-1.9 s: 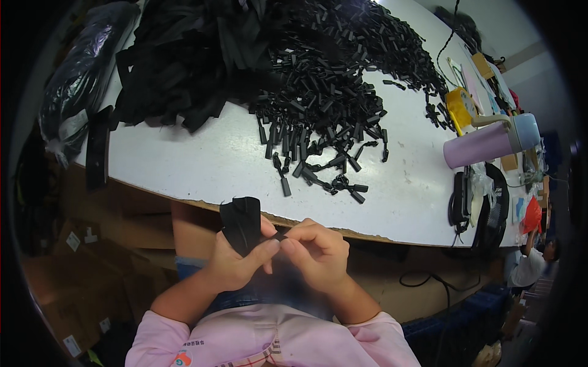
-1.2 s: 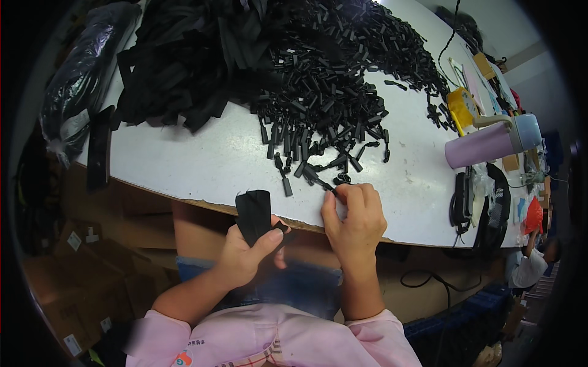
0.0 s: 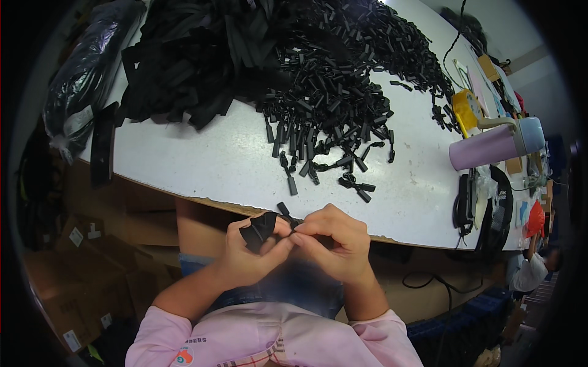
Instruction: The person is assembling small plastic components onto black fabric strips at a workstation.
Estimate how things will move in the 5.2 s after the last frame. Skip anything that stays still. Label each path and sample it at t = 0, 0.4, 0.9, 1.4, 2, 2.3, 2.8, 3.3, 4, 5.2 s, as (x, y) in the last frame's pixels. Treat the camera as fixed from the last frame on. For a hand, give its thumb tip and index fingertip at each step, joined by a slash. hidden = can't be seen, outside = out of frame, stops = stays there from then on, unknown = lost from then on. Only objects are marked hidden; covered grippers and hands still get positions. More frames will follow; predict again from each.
bunch of black fabric zipper strips: (261, 230) (249, 227) (250, 228) (250, 229) (245, 233) (253, 242) (259, 227) (246, 248) (264, 228) (261, 235)
black zipper slider with pull tab: (288, 215) (287, 209) (294, 220) (296, 212) (289, 231) hidden hidden hidden hidden hidden
black zipper slider with pull tab: (359, 186) (359, 186) (359, 186) (359, 186) (359, 186) (359, 186) (359, 186) (359, 186) (359, 186) (297, 203)
left hand: (289, 239)/(288, 235) (289, 239)/(288, 227) (288, 246)/(292, 233) (286, 237)/(290, 225) (283, 243)/(284, 227) (288, 249)/(286, 240) (291, 244)/(290, 238) (285, 251)/(283, 242) (285, 252)/(287, 242) (290, 236)/(288, 226)
right hand: (297, 237)/(303, 230) (296, 236)/(304, 228) (302, 243)/(304, 241) (294, 237)/(298, 233) (291, 240)/(294, 234) (296, 247)/(302, 234) (295, 238)/(301, 232) (293, 253)/(297, 240) (290, 245)/(289, 233) (309, 230)/(309, 222)

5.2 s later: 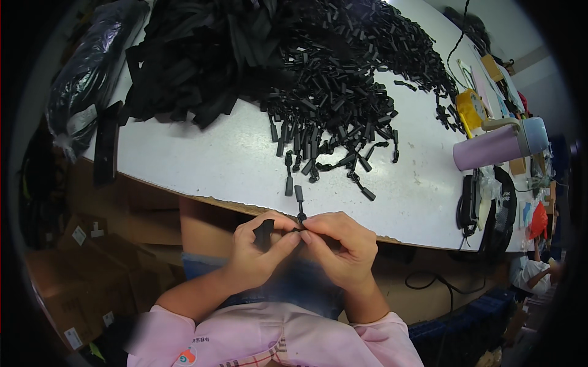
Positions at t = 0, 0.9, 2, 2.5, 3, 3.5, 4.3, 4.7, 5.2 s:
bunch of black fabric zipper strips: (264, 235) (250, 240) (246, 244) (236, 236) (263, 246) (269, 229) (282, 234) (277, 232) (284, 235)
black zipper slider with pull tab: (300, 203) (300, 221) (294, 222) hidden hidden hidden hidden hidden hidden
black zipper slider with pull tab: (314, 172) (314, 172) (314, 172) (314, 172) (314, 172) (320, 172) (299, 202) (295, 201) (295, 209)
left hand: (293, 235)/(291, 226) (287, 243)/(296, 230) (283, 241)/(285, 233) (263, 227)/(269, 229) (289, 246)/(291, 237) (280, 224)/(287, 223) (294, 233)/(293, 226) (289, 231)/(288, 224) (294, 237)/(295, 229)
right hand: (311, 230)/(312, 222) (303, 244)/(302, 241) (295, 240)/(300, 237) (274, 261)/(273, 248) (297, 244)/(299, 243) (318, 194)/(319, 178) (309, 228)/(310, 221) (301, 224)/(305, 218) (306, 230)/(311, 222)

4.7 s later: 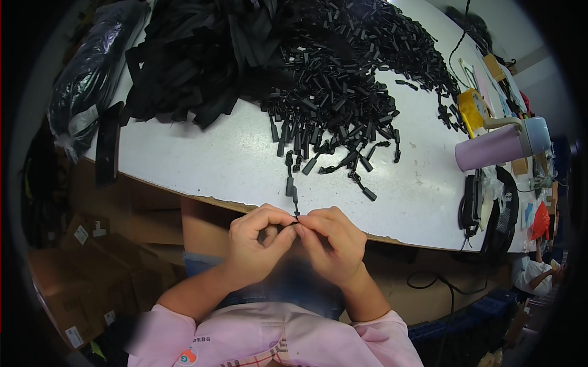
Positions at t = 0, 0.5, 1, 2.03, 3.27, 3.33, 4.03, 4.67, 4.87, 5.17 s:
bunch of black fabric zipper strips: (278, 232) (285, 236) (292, 229) (292, 229) hidden hidden (291, 240) (289, 228) stops
black zipper slider with pull tab: (296, 202) (298, 209) (309, 213) hidden hidden hidden hidden hidden hidden hidden
black zipper slider with pull tab: (332, 169) (332, 169) (332, 169) (332, 169) (332, 169) (332, 169) (332, 169) (319, 179) (302, 204) (300, 217)
left hand: (291, 231)/(289, 224) (295, 237)/(296, 230) (295, 230)/(294, 213) (295, 232)/(304, 217) (293, 247)/(287, 207) (300, 256)/(293, 206) (286, 246)/(289, 238) (288, 233)/(290, 223) (291, 232)/(293, 222) (293, 233)/(295, 226)
right hand: (302, 224)/(306, 219) (307, 230)/(312, 223) (306, 229)/(311, 220) (303, 230)/(310, 224) (280, 249)/(284, 235) (281, 250)/(285, 238) (300, 240)/(299, 234) (320, 199)/(324, 195) (303, 230)/(306, 222) (308, 230)/(311, 223)

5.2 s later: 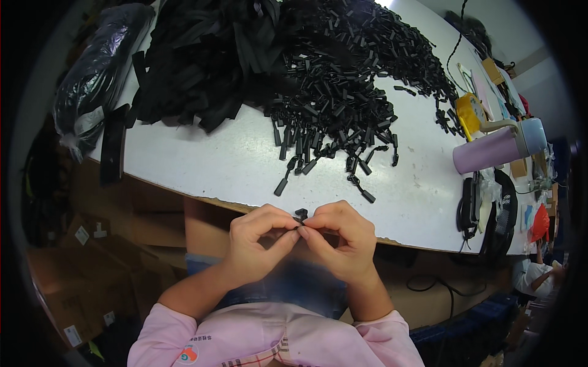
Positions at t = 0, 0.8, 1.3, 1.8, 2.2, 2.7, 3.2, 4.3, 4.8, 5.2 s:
left hand: (294, 233)/(296, 226) (293, 231)/(292, 213) (293, 239)/(304, 223) (293, 229)/(302, 215) (292, 239)/(290, 226) (294, 245)/(295, 235) (294, 243)/(296, 235) (287, 243)/(298, 229) (289, 236)/(297, 220) (291, 238)/(300, 224)
right hand: (309, 229)/(311, 222) (302, 230)/(305, 224) (306, 234)/(309, 234) (300, 231)/(307, 227) (305, 233)/(311, 227) (299, 243)/(303, 234) (302, 244)/(307, 231) (300, 243)/(299, 240) (298, 238)/(300, 234) (300, 237)/(299, 238)

